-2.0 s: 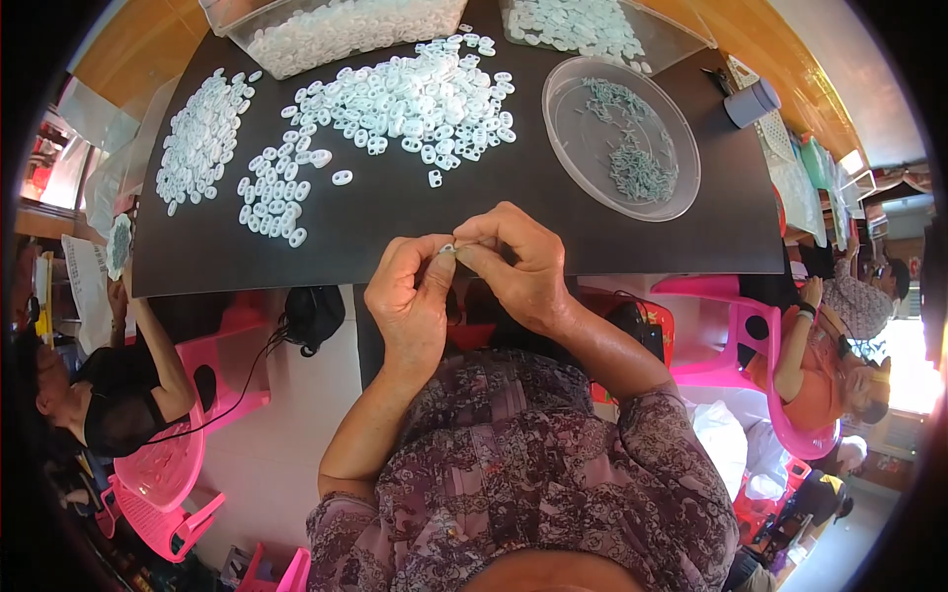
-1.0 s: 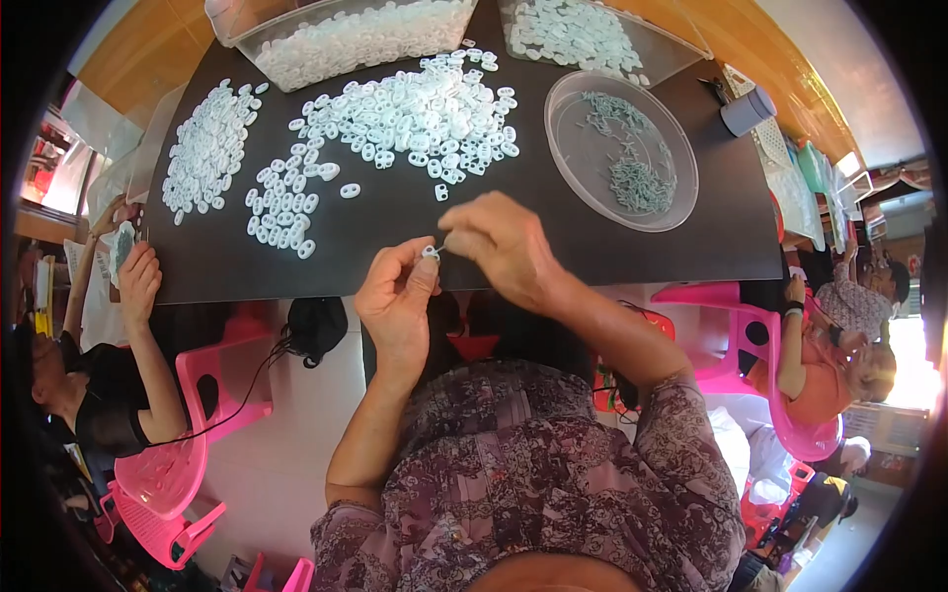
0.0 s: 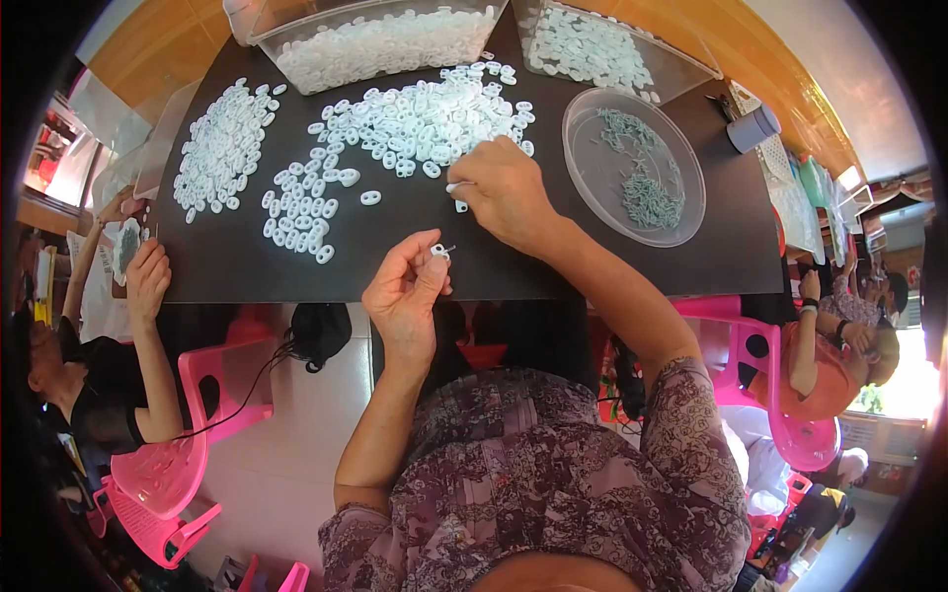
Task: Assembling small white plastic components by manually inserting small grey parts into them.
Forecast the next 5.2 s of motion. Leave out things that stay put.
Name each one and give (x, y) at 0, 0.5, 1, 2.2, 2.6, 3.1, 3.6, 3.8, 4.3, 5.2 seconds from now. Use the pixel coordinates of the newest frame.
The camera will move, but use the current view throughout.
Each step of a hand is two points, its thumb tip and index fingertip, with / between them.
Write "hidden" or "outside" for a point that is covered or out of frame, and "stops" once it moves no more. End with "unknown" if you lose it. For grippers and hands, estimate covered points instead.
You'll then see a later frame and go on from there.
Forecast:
small white square plastic piece: (438, 250) (449, 257) (462, 265) (459, 269) (457, 272) hidden hidden hidden (447, 288) (454, 290)
small grey pin: (450, 249) (461, 256) (473, 261) hidden hidden hidden hidden hidden hidden hidden
white oval plastic cover: (452, 188) (485, 234) (484, 251) (465, 260) (461, 265) (461, 265) (448, 268) (449, 271) (445, 275) (449, 280)
left hand: (442, 256)/(435, 235) (453, 265)/(447, 240) (465, 270)/(462, 252) (465, 271)/(457, 252) (463, 275)/(454, 248) (462, 278)/(456, 251) (438, 273)/(435, 250) (438, 281)/(436, 256) (434, 279)/(436, 259) (454, 297)/(444, 264)
right hand: (458, 189)/(459, 182) (492, 240)/(479, 226) (493, 248)/(480, 238) (480, 263)/(474, 253) (478, 266)/(469, 256) (480, 269)/(466, 257) (463, 282)/(450, 256) (462, 281)/(452, 259) stops

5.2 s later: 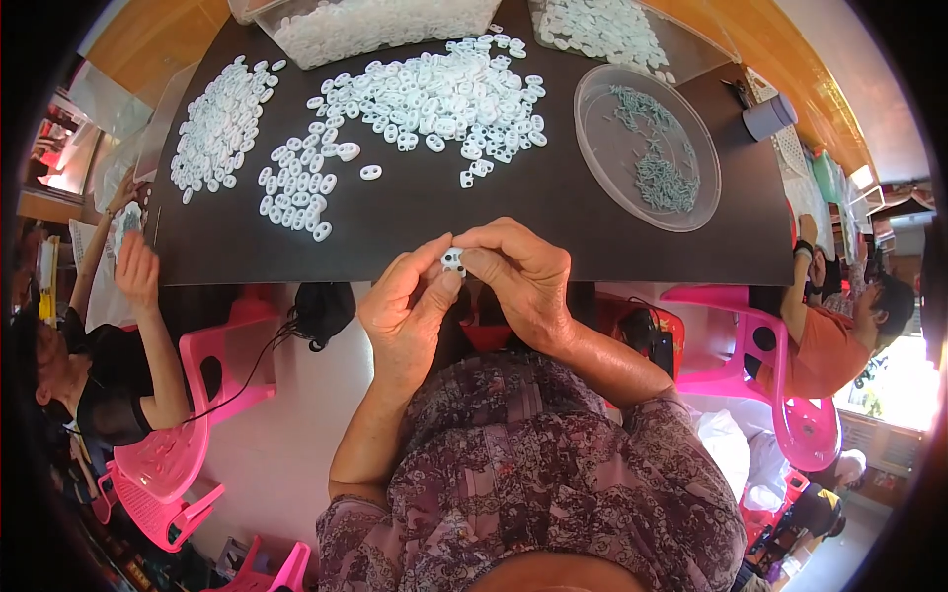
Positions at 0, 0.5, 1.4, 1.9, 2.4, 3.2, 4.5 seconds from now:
left hand: (458, 277)/(447, 242) (459, 280)/(450, 242) (442, 274)/(442, 246) (437, 277)/(441, 252) (429, 277)/(433, 256) (421, 273)/(432, 253) (411, 265)/(425, 251)
right hand: (471, 253)/(460, 242) (468, 258)/(459, 252) (458, 284)/(455, 258) (456, 281)/(453, 258) (450, 278)/(452, 256) (449, 268)/(451, 247) (432, 269)/(440, 245)

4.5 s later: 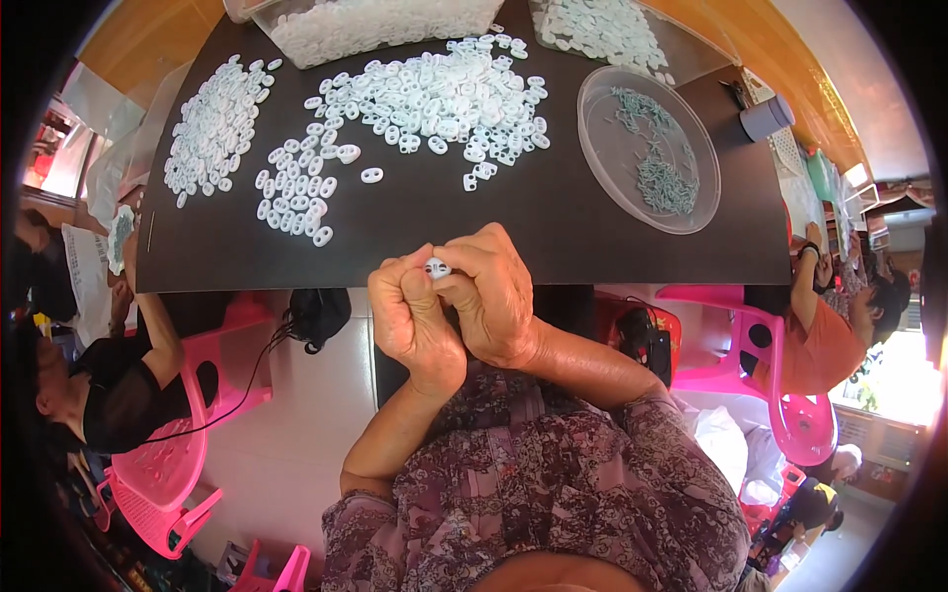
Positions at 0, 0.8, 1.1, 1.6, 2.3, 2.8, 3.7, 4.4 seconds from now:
small white square plastic piece: (470, 182) (470, 182) (471, 203) (472, 238) (479, 237) (484, 237) (469, 263) (457, 263)
left hand: (416, 275)/(429, 260) (461, 198)/(456, 185) (463, 192)/(454, 196) (483, 225)/(472, 237) (481, 232)/(480, 235) (484, 231)/(483, 230) (474, 269)/(472, 259) (459, 269)/(459, 257)
right hand: (436, 278)/(445, 255) outside (598, 78)/(598, 65) (490, 243)/(490, 240) (602, 154)/(600, 145) (608, 153)/(613, 152) (494, 267)/(493, 253) (476, 261)/(475, 247)

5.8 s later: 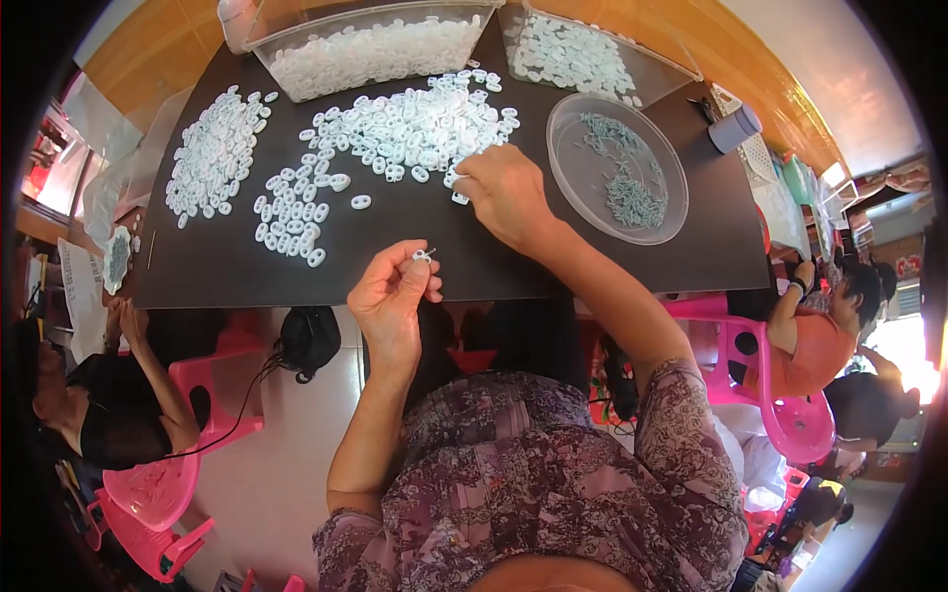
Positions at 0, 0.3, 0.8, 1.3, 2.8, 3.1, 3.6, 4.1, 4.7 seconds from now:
white oval plastic cover: hidden hidden hidden (441, 242) (445, 244) (441, 250) (438, 255) stops
right hand: (464, 183)/(464, 177) (453, 181)/(450, 179) (450, 192)/(454, 186) (453, 243)/(455, 230) (454, 246)/(446, 231) (452, 250)/(445, 238) (450, 256)/(442, 245) (453, 261)/(444, 253) (458, 278)/(447, 251)

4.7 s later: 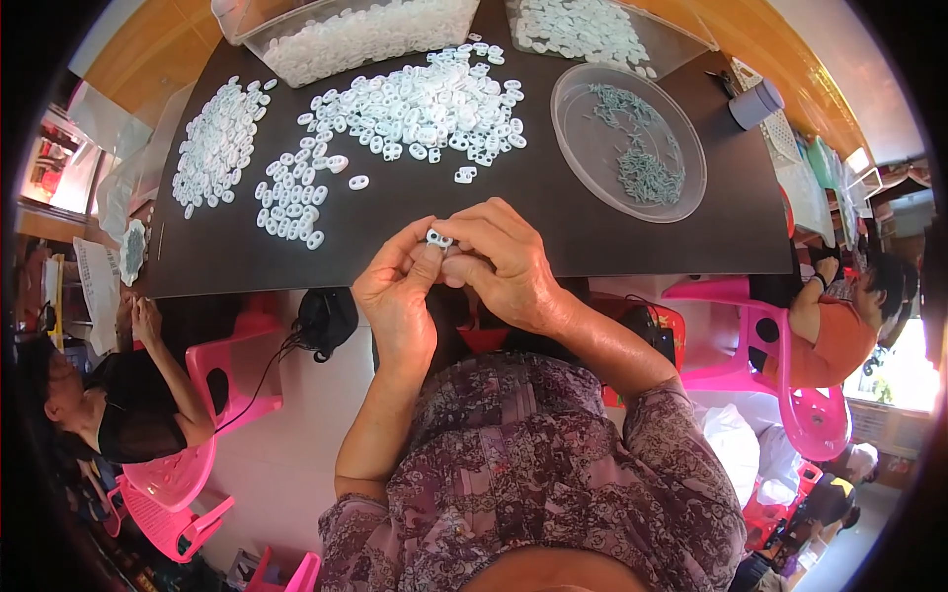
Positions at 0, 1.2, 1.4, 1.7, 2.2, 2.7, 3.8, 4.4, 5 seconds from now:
white oval plastic cover: (438, 238) (516, 242) (533, 241) (545, 244) (551, 241) (570, 259) (544, 275) (452, 309) (475, 245)
left hand: (434, 243)/(433, 220) (508, 246)/(507, 224) (522, 247)/(519, 223) (531, 252)/(525, 228) (530, 250)/(526, 227) (562, 268)/(555, 246) (521, 288)/(519, 255) (437, 330)/(437, 296) (452, 262)/(445, 225)
right hand: (457, 257)/(444, 229) (520, 257)/(532, 228) (533, 256)/(552, 228) (542, 257)/(568, 227) (545, 258)/(569, 225) (555, 267)/(580, 242) (535, 299)/(555, 251) (444, 342)/(460, 281) (475, 248)/(492, 227)

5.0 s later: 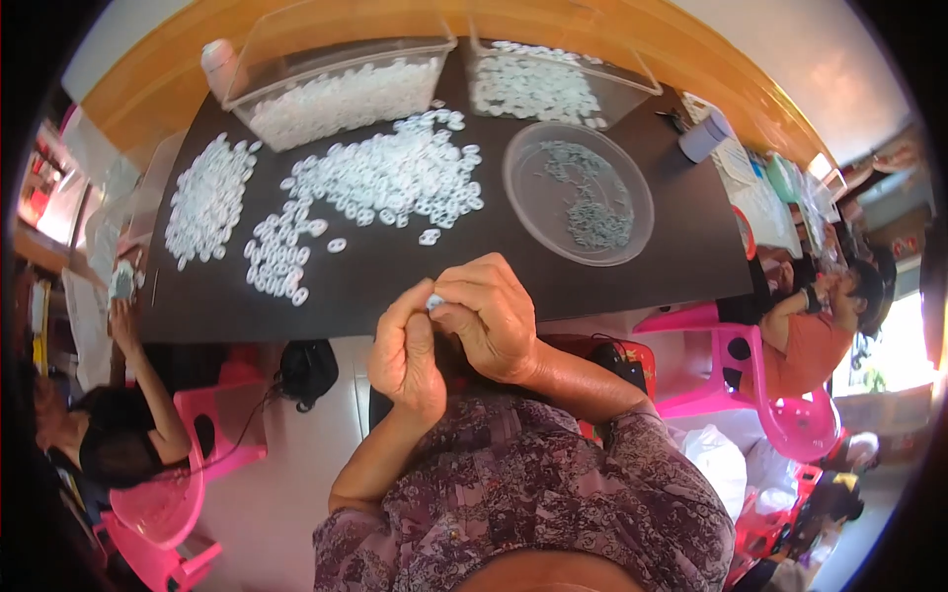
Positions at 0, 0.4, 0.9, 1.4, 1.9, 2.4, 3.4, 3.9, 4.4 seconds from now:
small white square plastic piece: (425, 240) (425, 240) (434, 256) (442, 273) (432, 284) (422, 284) (405, 284) stops
left hand: (418, 317)/(411, 286) (388, 284)/(387, 269) (426, 247)/(423, 241) (434, 275)/(433, 267) (429, 286)/(418, 272) (415, 304)/(421, 291) (405, 284)/(403, 281) stops
right hand: (436, 304)/(448, 287) (558, 79)/(555, 74) (554, 95)/(557, 84) (461, 264)/(460, 256) (447, 279)/(442, 282) (435, 290)/(430, 296) (567, 192)/(567, 186) (546, 176)/(545, 174) (541, 178)/(543, 177)

